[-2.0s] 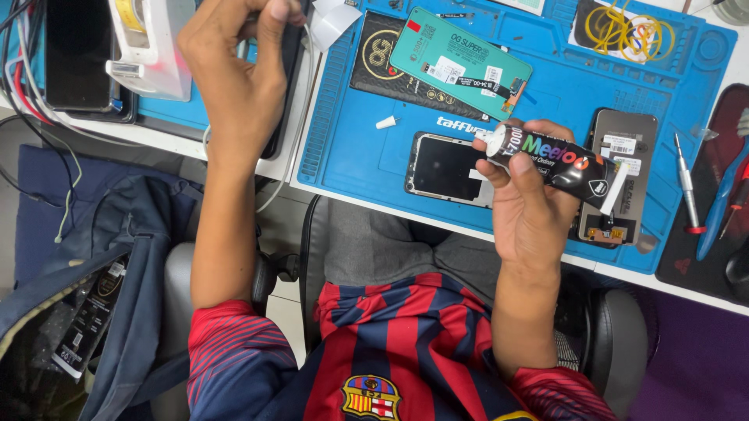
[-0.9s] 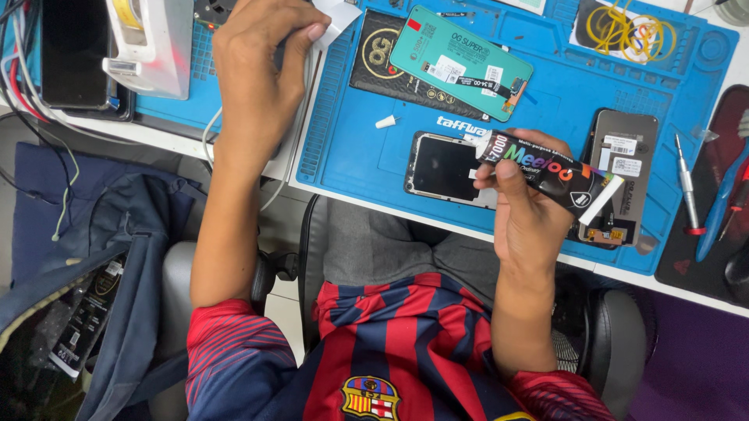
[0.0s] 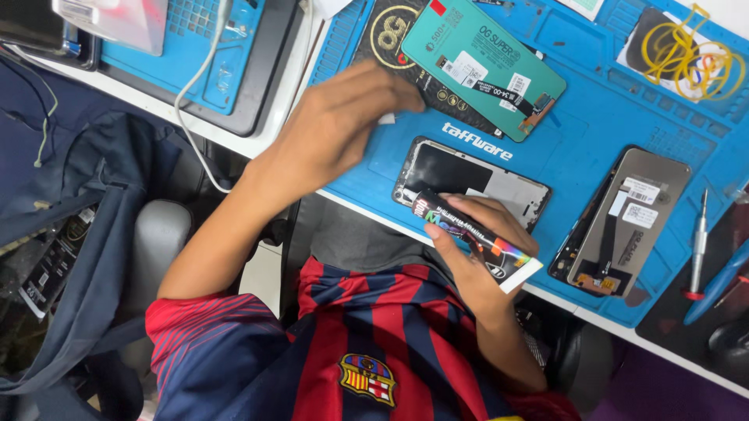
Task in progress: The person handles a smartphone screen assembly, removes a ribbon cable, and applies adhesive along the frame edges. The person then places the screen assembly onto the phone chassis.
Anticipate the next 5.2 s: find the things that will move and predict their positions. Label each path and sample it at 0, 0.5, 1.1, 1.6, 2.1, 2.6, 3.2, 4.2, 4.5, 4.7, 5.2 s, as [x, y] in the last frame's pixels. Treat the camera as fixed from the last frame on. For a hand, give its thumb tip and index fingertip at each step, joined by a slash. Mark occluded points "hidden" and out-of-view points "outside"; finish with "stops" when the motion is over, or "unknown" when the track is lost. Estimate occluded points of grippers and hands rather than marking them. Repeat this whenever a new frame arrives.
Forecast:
black T-7000 glue tube: [474, 239] [474, 228] stops
left hand: [382, 120]/[406, 107] [395, 194]/[416, 72] [397, 193]/[416, 67] [396, 197]/[419, 69] [397, 197]/[420, 71] [399, 202]/[421, 74] stops
right hand: [428, 224]/[453, 198] [432, 212]/[458, 184] [433, 208]/[460, 183] [432, 209]/[459, 183] [433, 209]/[458, 183] [433, 212]/[457, 187] stops

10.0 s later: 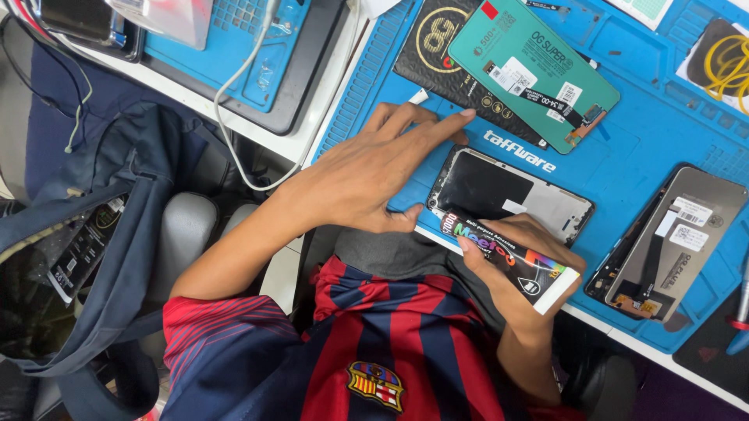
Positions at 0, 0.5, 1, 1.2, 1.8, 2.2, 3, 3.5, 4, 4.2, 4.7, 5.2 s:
black T-7000 glue tube: [509, 257] [549, 247] [560, 216] [564, 198] [579, 228] [582, 227] [591, 181] [584, 204] [581, 203] [580, 208] [570, 204] [524, 219]
black and silver phone chassis: [511, 201] [511, 201] [511, 201] [498, 189] [509, 171] [515, 154] [516, 146] [514, 152] [518, 148] [515, 143] [478, 97] [339, 87]
left hand: [418, 217]/[469, 106] [439, 172]/[475, 109] [450, 169]/[484, 107] [462, 142]/[490, 86] [487, 140]/[480, 118] [505, 115]/[502, 93] [502, 136]/[499, 89] [506, 141]/[497, 96] [509, 136]/[520, 90] [505, 131]/[514, 93] [428, 105]/[418, 57] [294, 101]/[299, 53]
right hand: [464, 238]/[485, 221] [502, 227]/[533, 218] [525, 202]/[541, 186] [532, 194]/[529, 175] [557, 248]/[516, 202] [567, 243]/[532, 199] [577, 198]/[573, 166] [574, 224]/[575, 168] [574, 222]/[561, 173] [566, 229]/[567, 170] [548, 203]/[558, 153] [454, 214]/[477, 166]

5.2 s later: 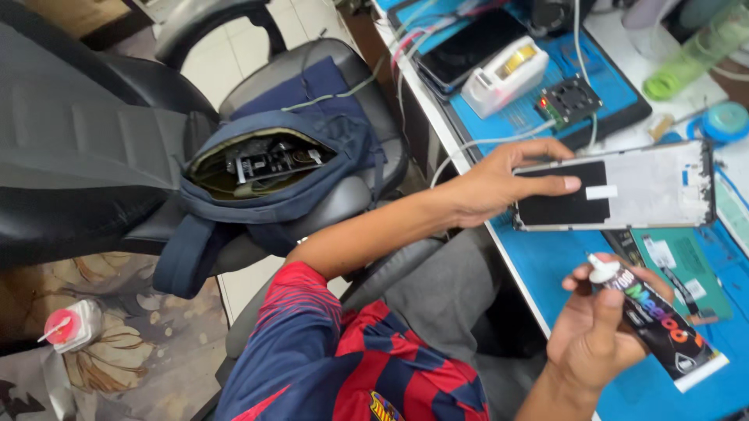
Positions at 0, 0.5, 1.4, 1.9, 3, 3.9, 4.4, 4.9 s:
black T-7000 glue tube: [655, 320] [541, 248] [611, 214] [617, 213] [663, 251] [632, 224] [656, 261] [705, 299]
black and silver phone chassis: [612, 189] [579, 140] [528, 143] [541, 153] [546, 144] [529, 158] [565, 169] [634, 194]
left hand: [574, 184]/[580, 172] [527, 156]/[538, 144] [493, 158]/[518, 135] [487, 146]/[531, 138] [490, 127]/[537, 126] [478, 140]/[526, 135] [513, 151]/[559, 150] [587, 166]/[628, 173]
right hand: [612, 291]/[629, 280] [484, 243]/[509, 209] [548, 212]/[562, 185] [559, 219]/[572, 190] [615, 270]/[621, 245] [568, 220]/[587, 206] [579, 237]/[611, 210] [633, 261]/[676, 245]

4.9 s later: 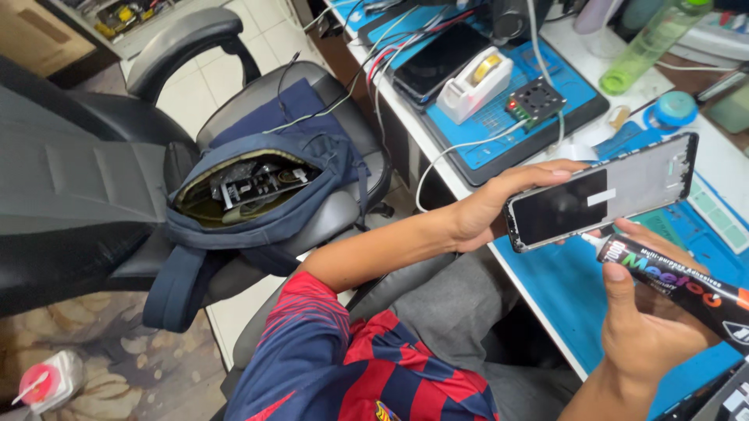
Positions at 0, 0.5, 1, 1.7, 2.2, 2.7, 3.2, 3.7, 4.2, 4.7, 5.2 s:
black T-7000 glue tube: [679, 284] [728, 330] [694, 358] [663, 357] [661, 359] [666, 360] [661, 361] [669, 360] stops
black and silver phone chassis: [604, 193] [677, 231] [659, 233] [677, 237] stops
left hand: [559, 170]/[596, 174] [636, 202]/[669, 213] [619, 208]/[658, 220] [628, 219]/[665, 223] [628, 219]/[666, 223] [626, 220]/[667, 222] [627, 222]/[666, 225] stops
right hand: [611, 255]/[647, 237] [660, 290]/[697, 280] [615, 313]/[649, 303] [590, 312]/[629, 307] [590, 313]/[627, 309] [592, 309]/[627, 308] [592, 311]/[625, 309] [597, 308]/[632, 307] [598, 311]/[633, 309] [601, 309]/[638, 309] [603, 309]/[644, 311]

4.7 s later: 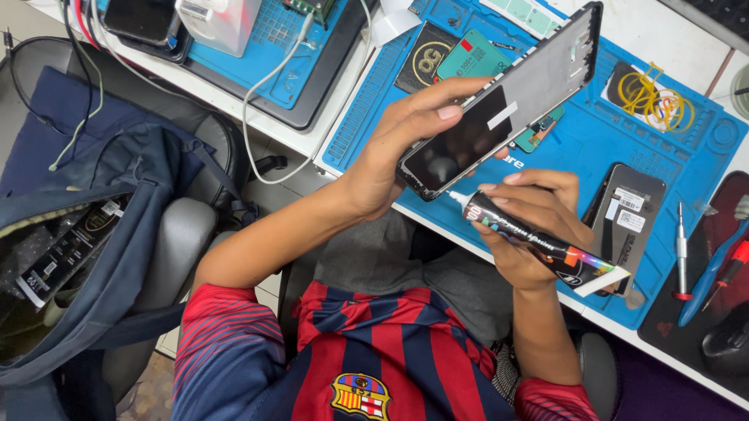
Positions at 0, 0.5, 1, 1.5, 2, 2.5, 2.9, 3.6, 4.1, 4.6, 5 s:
black T-7000 glue tube: [540, 240] [541, 239] [537, 241] [543, 240] [546, 241] [550, 238] [555, 235] stops
right hand: [466, 215]/[497, 199] [467, 213]/[502, 198] [467, 215]/[498, 200] [469, 213]/[503, 199] [470, 213]/[503, 198] [472, 210]/[508, 196] [475, 209]/[509, 195] [476, 207]/[512, 195] [479, 205]/[512, 192] stops

